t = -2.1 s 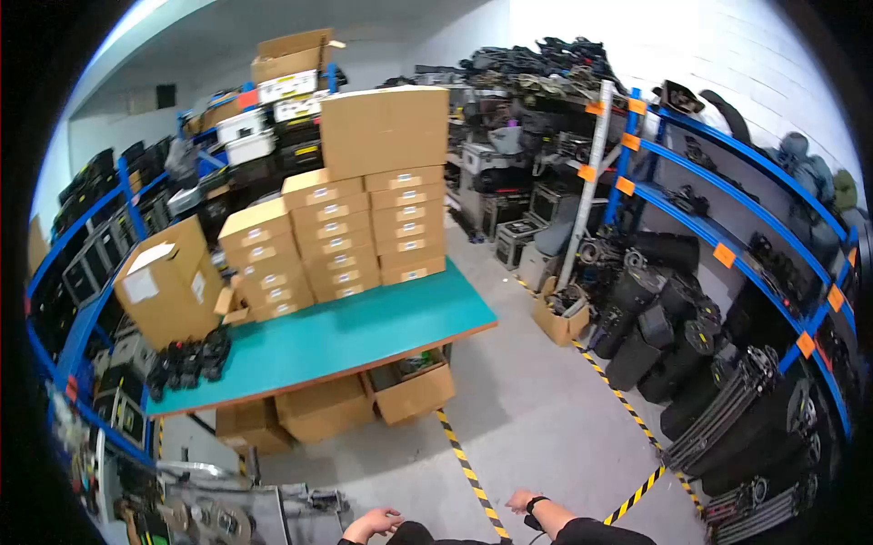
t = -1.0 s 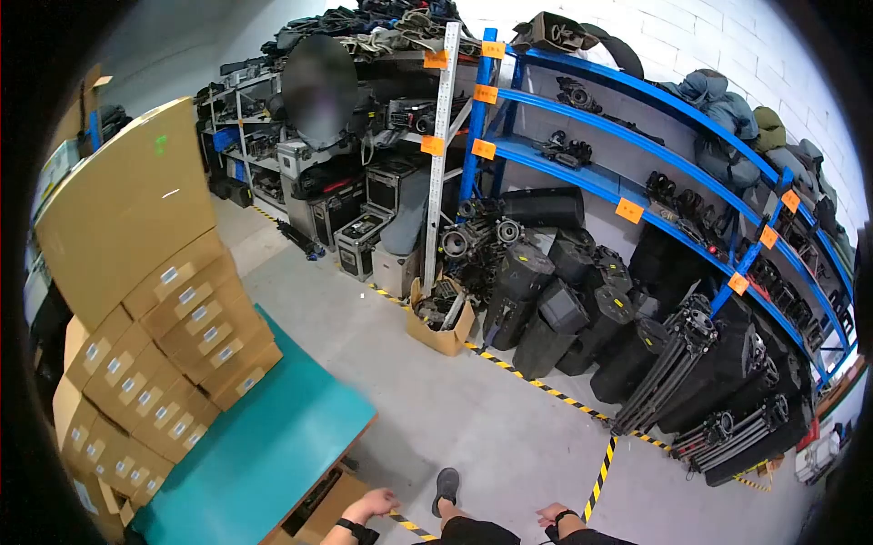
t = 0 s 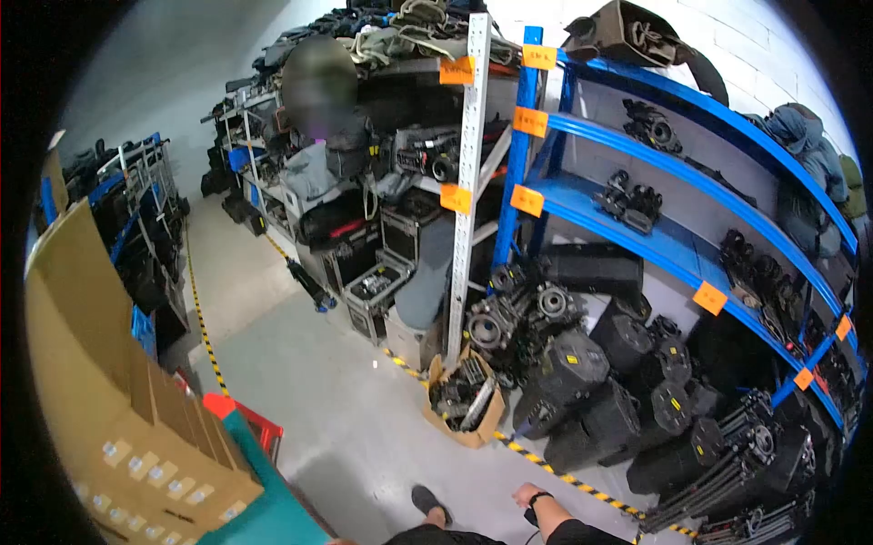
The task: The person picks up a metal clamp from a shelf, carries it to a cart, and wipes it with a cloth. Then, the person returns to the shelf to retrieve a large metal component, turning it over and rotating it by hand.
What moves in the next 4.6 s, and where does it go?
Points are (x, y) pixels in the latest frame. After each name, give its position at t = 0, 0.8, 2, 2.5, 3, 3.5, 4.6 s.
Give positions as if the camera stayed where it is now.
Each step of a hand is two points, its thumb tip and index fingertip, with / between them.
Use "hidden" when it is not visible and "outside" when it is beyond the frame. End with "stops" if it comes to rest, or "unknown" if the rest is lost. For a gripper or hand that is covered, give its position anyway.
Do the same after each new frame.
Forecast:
left hand: (351, 533)/(347, 534) (327, 461)/(328, 463) (223, 363)/(224, 367) (207, 318)/(207, 326) (191, 286)/(192, 291) (181, 262)/(181, 268) (200, 227)/(200, 230)
right hand: (510, 498)/(517, 502) (431, 383)/(437, 387) (276, 277)/(281, 278) (278, 276)/(281, 280) (243, 253)/(243, 255) (230, 246)/(232, 248) (246, 216)/(247, 218)

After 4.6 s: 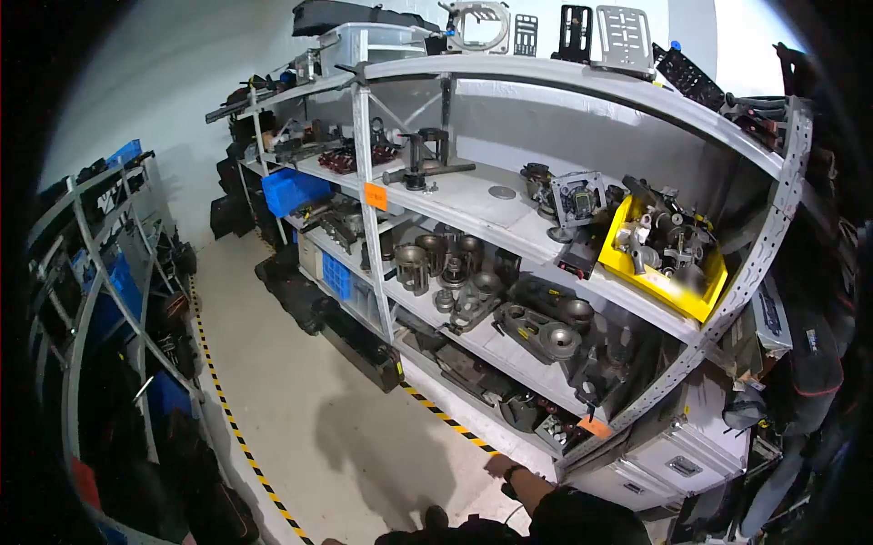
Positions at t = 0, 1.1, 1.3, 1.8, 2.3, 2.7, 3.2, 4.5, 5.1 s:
flat gray metal disc: (502, 192) (502, 192) (502, 192) (502, 192) (503, 193) (484, 184) (438, 178) hidden hidden
left hand: (347, 536)/(350, 539) (357, 372)/(355, 378) (384, 347)/(386, 351) (467, 186)/(475, 178) (507, 197)/(512, 185) (486, 187)/(493, 178) (443, 180)/(442, 172) (537, 180)/(548, 175) (545, 149)/(552, 143)
right hand: (481, 467)/(485, 470) (457, 380)/(456, 382) (469, 389)/(471, 398) (488, 374)/(489, 382) (501, 363)/(504, 371) (488, 341)/(492, 350) (465, 335)/(470, 340) (482, 352)/(489, 363) (484, 353)/(487, 364)

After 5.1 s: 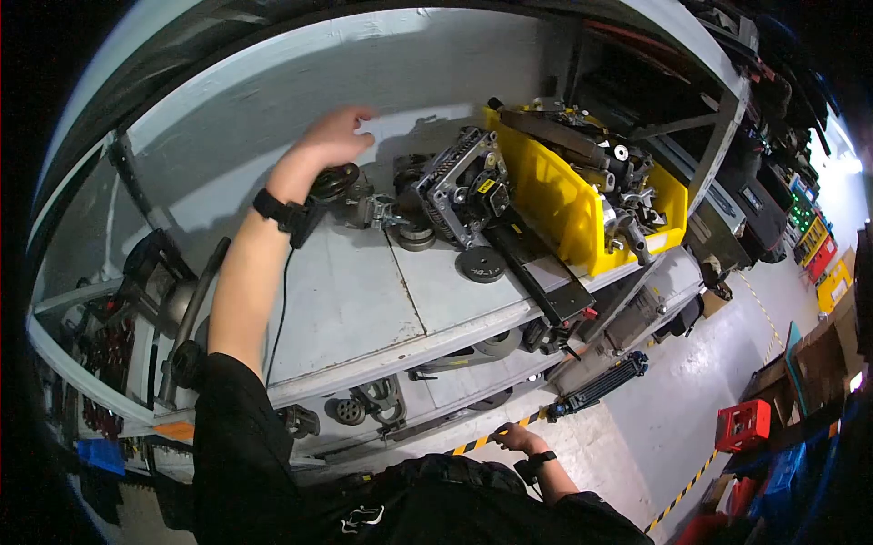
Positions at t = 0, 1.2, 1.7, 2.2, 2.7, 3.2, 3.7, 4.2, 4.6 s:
silver metal clamp with round base: (368, 211) (368, 211) (368, 211) (368, 211) (384, 214) (364, 209) (323, 253) (311, 287) (306, 292)
left hand: (369, 140)/(368, 119) (312, 144)/(283, 155) (287, 131)/(275, 133) (379, 207)/(383, 182) (375, 218)/(380, 212) (358, 224)/(360, 201) (322, 250)/(304, 245) (300, 298)/(291, 268) (290, 308)/(282, 274)
right hand: (489, 436)/(494, 436) (491, 438)/(498, 440) (479, 436)/(486, 435) (472, 436)/(479, 436) (477, 442)/(482, 439) (480, 440)/(488, 437) (464, 437)/(470, 429) (446, 443)/(453, 436) (423, 451)/(423, 439)

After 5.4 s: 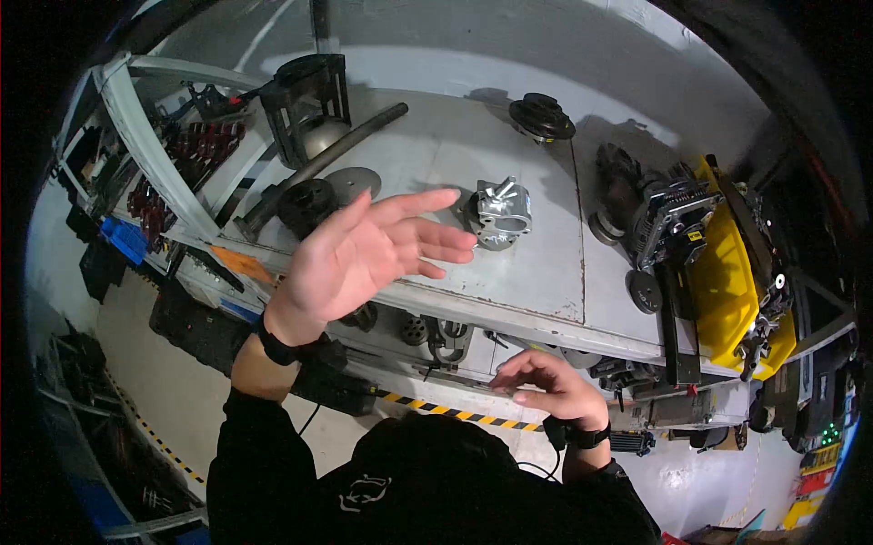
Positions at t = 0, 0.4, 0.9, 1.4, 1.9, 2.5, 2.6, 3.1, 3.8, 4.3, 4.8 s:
silver metal clamp with round base: (499, 214) (499, 214) (499, 214) (496, 215) (519, 239) (532, 259) (532, 259) (535, 259) (543, 255) (614, 201) (681, 227)
left hand: (360, 183)/(452, 196) (309, 240)/(395, 231) (339, 355)/(347, 311) (335, 352)/(343, 329) (340, 356)/(349, 338) (359, 363)/(370, 345) (361, 363)/(372, 344) (360, 369)/(372, 348) (342, 385)/(358, 363) (340, 395)/(354, 373) (350, 403)/(363, 380)
right hand: (515, 399)/(503, 374) (519, 341)/(515, 324) (523, 220)/(536, 195) (496, 182)/(512, 171) (538, 203)/(549, 187) (559, 239)/(568, 221) (559, 238)/(569, 220) (561, 243)/(568, 224) (566, 228)/(569, 221) (670, 137)/(662, 134) (771, 143)/(735, 122)

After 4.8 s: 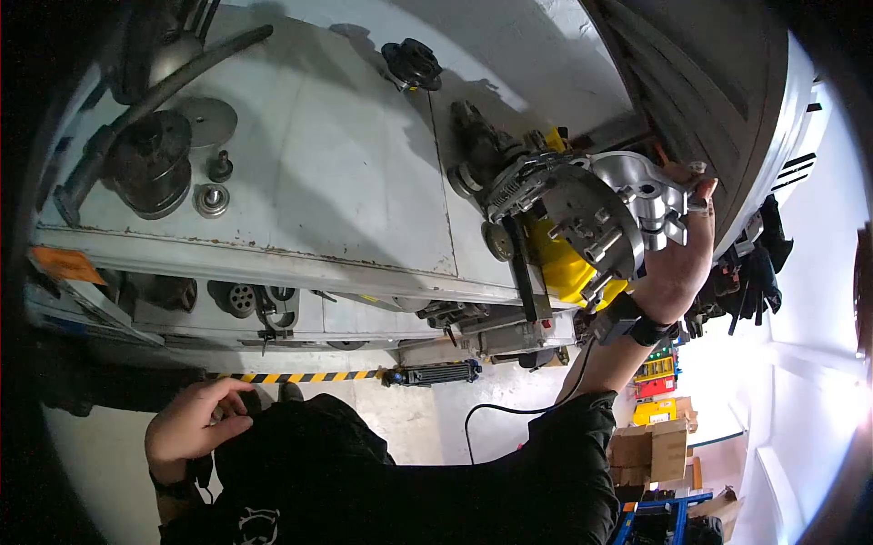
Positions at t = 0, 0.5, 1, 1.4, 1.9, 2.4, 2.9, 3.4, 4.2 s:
silver metal clamp with round base: (611, 215) (625, 229) (585, 308) (533, 382) (537, 438) (566, 481) (567, 494) (592, 472) (618, 452)
left hand: (249, 426)/(248, 391) (241, 422)/(239, 386) (242, 410)/(246, 379) (277, 401)/(285, 376) (383, 425)/(381, 407) (493, 465)/(488, 452) (541, 469)/(533, 461) (580, 442)/(572, 440) (613, 424)/(608, 421)
right hand: (710, 194)/(684, 165) (727, 215)/(704, 183) (634, 299)/(632, 288) (572, 385)/(576, 383) (565, 443)/(569, 443) (582, 484)/(584, 481) (582, 495)/(583, 495) (602, 473)/(602, 474) (624, 452)/(625, 453)

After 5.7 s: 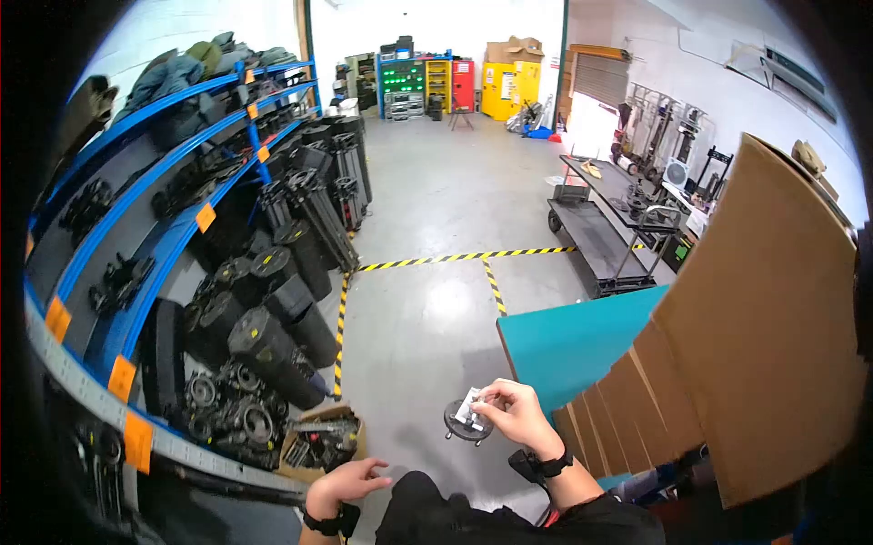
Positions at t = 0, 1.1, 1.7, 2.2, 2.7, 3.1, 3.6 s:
silver metal clamp with round base: (469, 417) (513, 189) (544, 162) (568, 148) (594, 155) (605, 165) (608, 171)
left hand: (389, 481)/(384, 467) (436, 199)/(433, 202) (476, 167)/(473, 171) (519, 144)/(518, 147) (548, 144)/(547, 147) (567, 144)/(566, 147) (582, 157)/(582, 157)
right hand: (476, 407)/(481, 400) (518, 184)/(522, 185) (549, 159)/(552, 160) (573, 146)/(575, 147) (598, 154)/(599, 155) (608, 164)/(610, 165) (610, 171)/(612, 172)

